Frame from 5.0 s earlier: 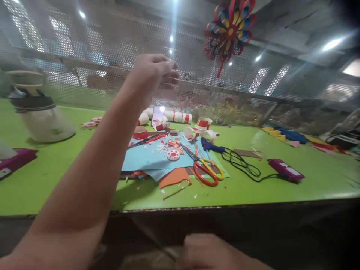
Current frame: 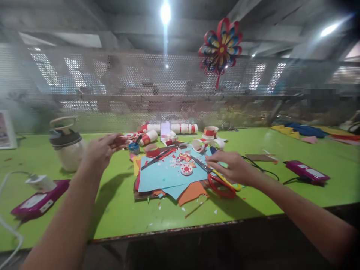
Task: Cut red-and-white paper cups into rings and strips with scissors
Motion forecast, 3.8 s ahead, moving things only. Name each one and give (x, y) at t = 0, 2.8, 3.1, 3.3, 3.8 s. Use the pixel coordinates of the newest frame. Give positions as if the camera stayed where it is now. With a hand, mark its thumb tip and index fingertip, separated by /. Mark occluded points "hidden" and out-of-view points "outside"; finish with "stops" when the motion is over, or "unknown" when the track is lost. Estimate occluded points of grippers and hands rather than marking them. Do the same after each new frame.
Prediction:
left hand: (117, 138)/(123, 139) (137, 139)/(140, 137) unknown

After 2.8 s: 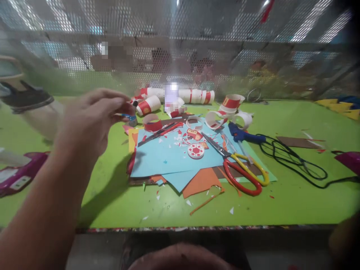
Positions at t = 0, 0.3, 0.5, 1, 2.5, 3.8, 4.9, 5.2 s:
round paper cup base with red flower pattern: (196, 151) (196, 151) (196, 151) (196, 151) (196, 151) (188, 148) (186, 152) (179, 144)
red paper cup ring: (152, 123) (152, 123) (152, 124) (149, 123) (159, 115) stops

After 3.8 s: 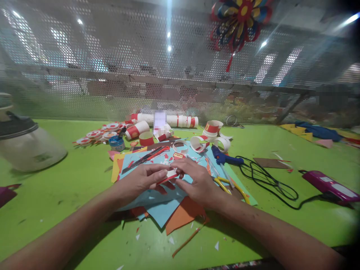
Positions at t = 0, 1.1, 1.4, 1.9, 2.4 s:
round paper cup base with red flower pattern: (172, 175) (170, 178) (163, 170) (153, 161) (149, 160)
left hand: (168, 172)/(178, 170) (172, 190)/(177, 170) (163, 178)/(168, 162) (152, 164)/(158, 150) (149, 161)/(155, 149)
right hand: (175, 179)/(169, 169) (183, 173)/(179, 171) (212, 182)/(207, 174) (225, 192)/(211, 181) (224, 190)/(217, 183)

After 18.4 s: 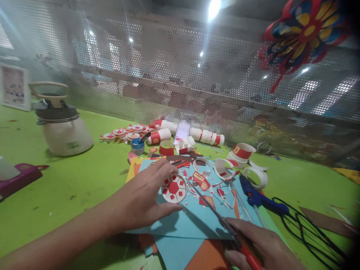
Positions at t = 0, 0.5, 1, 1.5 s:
left hand: (180, 204)/(177, 179) (180, 204)/(178, 181) (175, 200)/(186, 173) (177, 200)/(182, 174)

